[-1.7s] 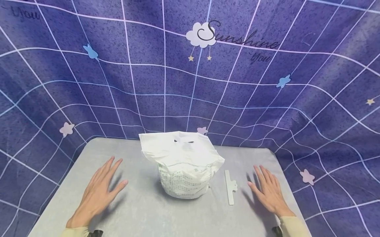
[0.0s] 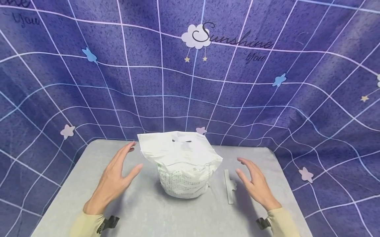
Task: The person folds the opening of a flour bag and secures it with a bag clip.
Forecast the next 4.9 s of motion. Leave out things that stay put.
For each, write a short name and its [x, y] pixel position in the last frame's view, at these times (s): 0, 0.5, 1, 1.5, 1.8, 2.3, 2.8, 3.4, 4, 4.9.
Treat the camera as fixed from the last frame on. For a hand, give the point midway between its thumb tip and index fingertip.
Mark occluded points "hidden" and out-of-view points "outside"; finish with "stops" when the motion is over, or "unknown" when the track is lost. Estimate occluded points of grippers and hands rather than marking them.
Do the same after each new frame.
left hand: [133, 154] [135, 146] [145, 137] [161, 134] [172, 134] [188, 135] [196, 135] [198, 138] [194, 140] [192, 142]
right hand: [234, 164] [229, 162] [222, 159] [216, 156] [215, 156] [212, 155] [211, 154] [210, 156] [213, 161] [212, 158]

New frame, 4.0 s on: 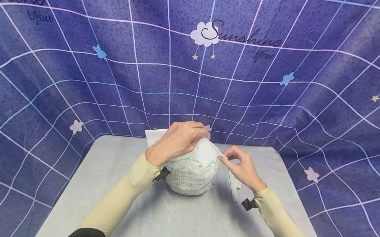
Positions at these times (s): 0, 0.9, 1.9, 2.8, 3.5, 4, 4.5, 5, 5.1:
right hand: [219, 158] [218, 155] [215, 155] [212, 157] stops

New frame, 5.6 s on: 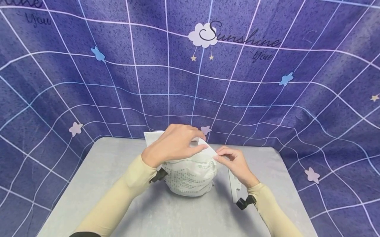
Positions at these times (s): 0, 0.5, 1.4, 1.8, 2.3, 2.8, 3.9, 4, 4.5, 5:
right hand: [210, 157] [210, 158] [211, 158] [212, 159] [210, 149] [202, 143] [201, 145] [202, 146] [203, 148] [204, 150]

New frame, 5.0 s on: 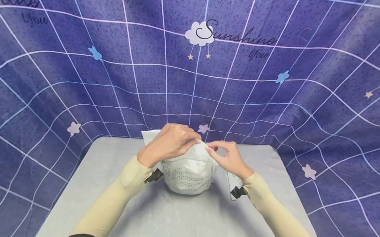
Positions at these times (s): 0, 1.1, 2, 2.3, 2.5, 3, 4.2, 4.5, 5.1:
left hand: [196, 142] [196, 142] [196, 142] [196, 142] [196, 142] [197, 142] [212, 153] [210, 155] [214, 156]
right hand: [202, 148] [210, 156] [213, 159] stops

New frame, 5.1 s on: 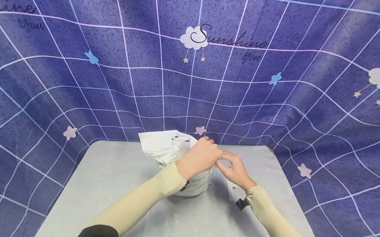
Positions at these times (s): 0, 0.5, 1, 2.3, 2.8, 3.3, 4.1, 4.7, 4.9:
left hand: [210, 157] [211, 157] [210, 156] [205, 155] [204, 154] [202, 153] [197, 151] [194, 148] [194, 148]

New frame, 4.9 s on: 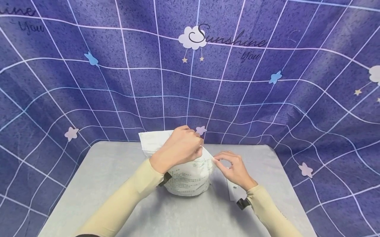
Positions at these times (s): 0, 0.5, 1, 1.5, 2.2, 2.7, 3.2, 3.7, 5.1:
left hand: [194, 147] [190, 145] [187, 143] [185, 140] [182, 138] [188, 136] stops
right hand: [209, 161] [209, 161] [209, 161] [209, 161] [210, 161] [210, 160] [208, 160] [208, 160] [226, 165]

